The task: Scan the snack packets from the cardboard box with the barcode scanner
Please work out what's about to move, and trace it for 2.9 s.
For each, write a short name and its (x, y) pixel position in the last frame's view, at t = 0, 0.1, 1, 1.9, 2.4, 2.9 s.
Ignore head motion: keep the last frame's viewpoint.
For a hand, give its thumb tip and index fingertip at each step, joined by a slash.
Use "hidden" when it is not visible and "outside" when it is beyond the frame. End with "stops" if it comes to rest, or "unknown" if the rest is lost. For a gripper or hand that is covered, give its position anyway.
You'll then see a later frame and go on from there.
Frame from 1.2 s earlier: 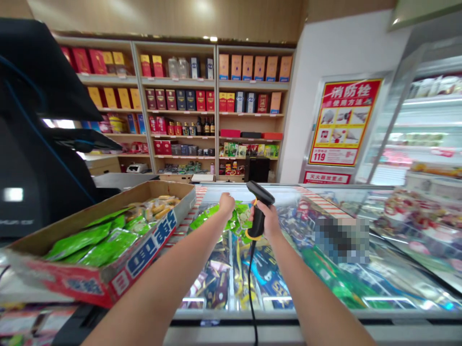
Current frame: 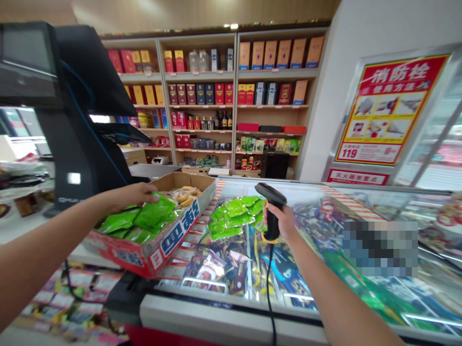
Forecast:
black barcode scanner: (272, 210) (272, 209) (268, 214) (267, 218) (290, 203) (304, 200)
green snack packet: (157, 210) (165, 198) (230, 197) (233, 203) (245, 205) (258, 204)
left hand: (161, 202)/(159, 200) (166, 185)/(165, 185) (230, 205)/(224, 200) (233, 205)/(228, 201) (244, 208)/(239, 205) (261, 202)/(254, 200)
right hand: (267, 204)/(264, 207) (266, 204)/(264, 207) (258, 213)/(260, 217) (258, 213)/(260, 219) (288, 196)/(283, 198) (304, 192)/(300, 195)

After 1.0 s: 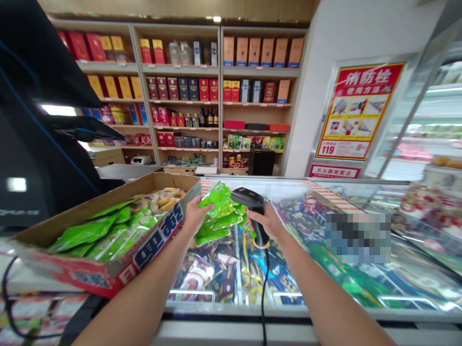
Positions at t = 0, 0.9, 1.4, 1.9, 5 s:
black barcode scanner: (256, 214) (254, 218) (277, 201) (291, 197) (240, 235)
green snack packet: (216, 198) (219, 204) (232, 205) (245, 203) hidden
left hand: (216, 207)/(210, 201) (219, 206)/(214, 202) (231, 208)/(226, 206) (249, 201)/(241, 199) unknown
right hand: (246, 213)/(247, 217) (245, 214)/(248, 219) (275, 194)/(270, 197) (290, 189)/(286, 192) (235, 241)/(237, 242)

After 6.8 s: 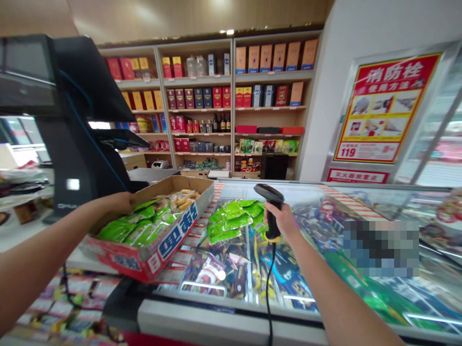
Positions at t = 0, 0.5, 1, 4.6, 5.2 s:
green snack packet: hidden hidden hidden (145, 212) (197, 195)
left hand: (133, 211)/(138, 205) (148, 208)/(155, 204) unknown

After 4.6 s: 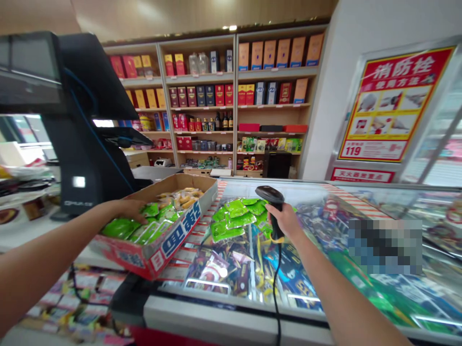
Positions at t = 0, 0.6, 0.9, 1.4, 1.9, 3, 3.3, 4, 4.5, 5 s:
black barcode scanner: (274, 211) (273, 213) (273, 213) (266, 220) (265, 220) (300, 201) (289, 204) (272, 215) stops
green snack packet: (149, 210) (201, 194) (221, 188) (228, 202) (228, 202) (266, 201) (270, 202) hidden hidden hidden
green snack packet: hidden hidden hidden hidden hidden hidden hidden (160, 209) (165, 203) (236, 203)
right hand: (264, 204)/(269, 217) (263, 206)/(268, 217) (263, 206)/(269, 217) (257, 210)/(258, 218) (257, 212)/(259, 220) (296, 190)/(296, 196) (284, 194)/(284, 200) (262, 207)/(267, 218) (261, 208)/(266, 219) (265, 204)/(267, 213)

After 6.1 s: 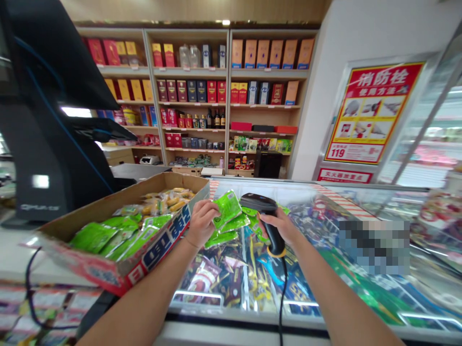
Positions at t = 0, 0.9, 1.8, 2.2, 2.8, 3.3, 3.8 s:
black barcode scanner: (268, 220) (304, 200) (270, 213) (268, 214) (268, 216) (257, 227) (255, 228)
green snack packet: (226, 209) (263, 201) hidden hidden hidden hidden hidden
green snack packet: hidden hidden hidden (156, 207) (204, 181) (224, 197) (225, 200)
left hand: (212, 210)/(220, 218) (248, 201)/(257, 201) (151, 210)/(151, 205) (152, 220)/(149, 218) (186, 181)/(186, 182) (214, 205)/(215, 207) (216, 204)/(215, 208)
right hand: (259, 216)/(260, 221) (302, 189)/(299, 195) (261, 207)/(263, 215) (259, 208)/(262, 219) (259, 208)/(261, 218) (246, 220)/(248, 227) (245, 222)/(247, 230)

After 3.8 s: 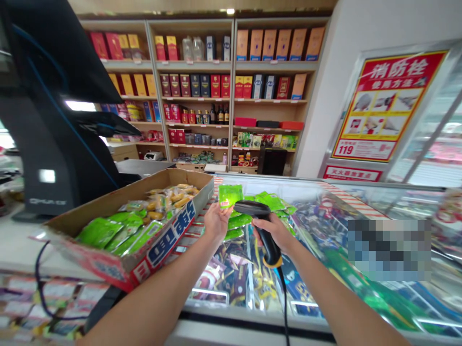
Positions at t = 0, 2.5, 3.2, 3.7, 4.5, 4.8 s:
black barcode scanner: (262, 227) (279, 209) (279, 210) (274, 218) (276, 216) (277, 214)
green snack packet: hidden (135, 216) (242, 200) (236, 204) (235, 204) (230, 200)
left hand: (221, 201)/(220, 205) (142, 205)/(134, 202) (220, 206)/(230, 207) (217, 212)/(222, 219) (215, 212)/(218, 217) (213, 208)/(216, 210)
right hand: (252, 220)/(254, 228) (272, 200)/(272, 205) (273, 199)/(271, 205) (264, 211)/(265, 216) (266, 208)/(266, 214) (267, 205)/(268, 212)

